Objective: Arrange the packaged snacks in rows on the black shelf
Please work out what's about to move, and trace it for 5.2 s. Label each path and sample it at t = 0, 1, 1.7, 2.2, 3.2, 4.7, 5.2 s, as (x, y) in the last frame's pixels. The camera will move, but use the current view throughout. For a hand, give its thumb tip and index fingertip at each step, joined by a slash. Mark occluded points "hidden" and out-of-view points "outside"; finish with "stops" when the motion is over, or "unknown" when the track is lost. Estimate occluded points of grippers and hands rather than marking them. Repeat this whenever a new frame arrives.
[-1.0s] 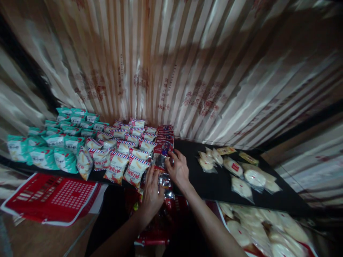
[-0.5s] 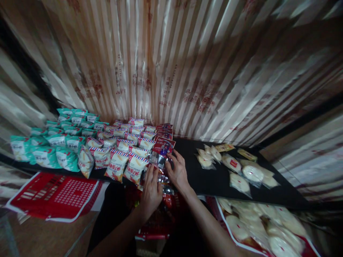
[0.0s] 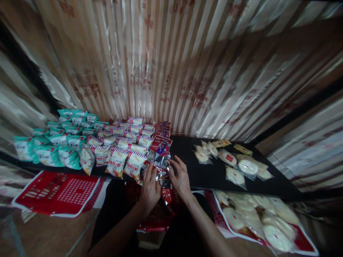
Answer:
red and silver foil snack packet: (159, 152) (159, 150) (158, 147) (159, 144) stops
left hand: (155, 181)/(157, 168) (158, 176)/(160, 165) (154, 176)/(157, 165) (154, 171)/(155, 160) (155, 168)/(158, 156) (146, 212)/(151, 208) (153, 212)/(152, 212)
right hand: (171, 166)/(169, 161) (164, 166)/(164, 157) (160, 162)/(158, 155) (160, 159)/(157, 152) (161, 153)/(159, 148) (156, 209)/(155, 208) unknown

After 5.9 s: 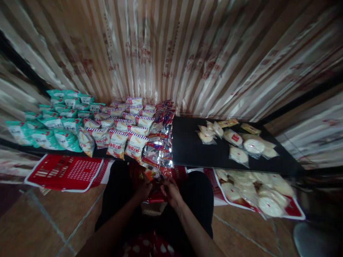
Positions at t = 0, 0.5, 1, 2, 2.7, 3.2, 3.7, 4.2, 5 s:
red and silver foil snack packet: (158, 188) (170, 189) (179, 203) (174, 191) (182, 177) (175, 173) (170, 170) (159, 152) (156, 151)
left hand: (151, 185)/(154, 186) (158, 188)/(157, 188) (163, 196)/(161, 193) (165, 171)/(161, 167) (182, 172)/(183, 172) (173, 180)/(177, 174) (161, 176)/(165, 173) (154, 172)/(159, 169) (147, 169)/(153, 165)
right hand: (163, 180)/(166, 177) (183, 200)/(191, 185) (195, 230)/(195, 208) (192, 207)/(186, 191) (166, 192)/(176, 172) (178, 176)/(178, 168) (172, 171)/(172, 166) (168, 155)/(168, 151) (163, 147)/(170, 138)

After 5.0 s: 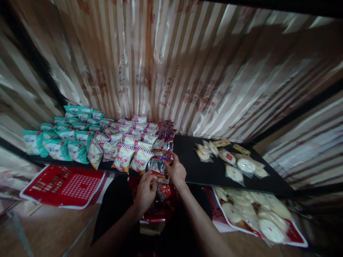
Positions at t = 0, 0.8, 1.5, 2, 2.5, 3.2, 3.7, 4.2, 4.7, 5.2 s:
red and silver foil snack packet: hidden hidden hidden hidden hidden (159, 203) (174, 198) (181, 195) (178, 186) (177, 176)
left hand: (152, 183)/(157, 180) (159, 192)/(166, 182) (149, 206)/(151, 206) (155, 203)/(155, 202) (152, 204)/(152, 203) (154, 196)/(155, 197) (155, 193)/(157, 183) (176, 208)/(173, 206) (172, 196)/(167, 197) (168, 192)/(165, 192)
right hand: (167, 162)/(172, 154) (175, 167)/(177, 160) (158, 206)/(155, 204) (151, 198)/(152, 195) (150, 211)/(150, 212) (162, 210)/(161, 216) (180, 203)/(177, 207) (186, 195)/(183, 193) (181, 189)/(180, 182) (181, 185)/(181, 177)

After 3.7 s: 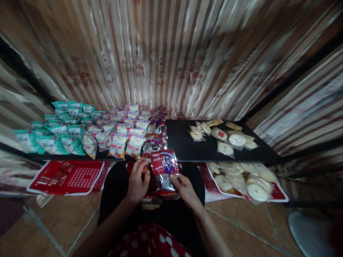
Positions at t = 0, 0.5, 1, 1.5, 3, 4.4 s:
red and silver foil snack packet: (165, 173) (173, 170) (170, 164) (169, 156) (185, 146) (158, 117)
left hand: (148, 171)/(150, 162) (169, 181)/(167, 180) (165, 172)/(161, 174) (161, 169)/(159, 170) (157, 164)/(157, 172) (155, 160)/(161, 158)
right hand: (170, 176)/(169, 180) (177, 169)/(175, 168) (172, 165)/(172, 160) (173, 162)/(173, 155) (191, 152)/(190, 149) (160, 112)/(161, 111)

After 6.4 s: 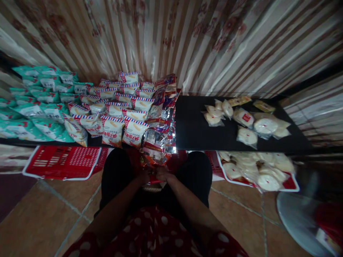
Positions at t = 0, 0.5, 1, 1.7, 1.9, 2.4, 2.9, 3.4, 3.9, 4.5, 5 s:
red and silver foil snack packet: hidden hidden (158, 167) (169, 173) (177, 165) (181, 160) (189, 108) (175, 94) (166, 91) (165, 94) (164, 92)
left hand: (153, 175)/(153, 173) (153, 180)/(152, 179) (151, 177)/(152, 176) (158, 170)/(159, 155) (154, 169)/(151, 153) (164, 166)/(170, 154) (168, 142)/(169, 130) (163, 135)/(161, 121) (163, 134)/(163, 120) (167, 137)/(173, 124) (167, 138)/(174, 128)
right hand: (152, 173)/(153, 170) (152, 175)/(151, 177) (154, 168)/(151, 174) (181, 185)/(177, 188) (188, 180)/(183, 181) (188, 169)/(178, 168) (194, 107)/(190, 119) (178, 93)/(177, 101) (171, 92)/(176, 79) (171, 94)/(169, 94) (167, 92)/(167, 76)

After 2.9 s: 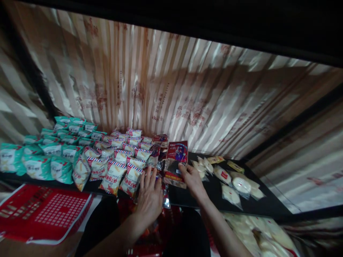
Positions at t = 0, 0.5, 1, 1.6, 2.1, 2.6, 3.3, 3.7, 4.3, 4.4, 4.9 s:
red and silver foil snack packet: (176, 163) (167, 151) (162, 148) (160, 150) (158, 149) (159, 149) stops
left hand: (161, 190)/(162, 179) (158, 184)/(156, 171) (157, 183)/(158, 170) (161, 186)/(165, 174) (160, 187)/(166, 178) (161, 186)/(168, 178) (162, 189)/(168, 177) (161, 188)/(166, 175) (163, 185)/(167, 174) (163, 185)/(167, 174) (161, 189)/(164, 175)
right hand: (179, 163)/(177, 171) (169, 151)/(168, 156) (164, 149)/(167, 141) (164, 150)/(163, 150) (161, 149)/(162, 139) (153, 148)/(155, 144) (155, 148)/(156, 144) (157, 147)/(156, 143) (155, 145)/(154, 144) (156, 144)/(155, 142) (169, 155)/(168, 151)

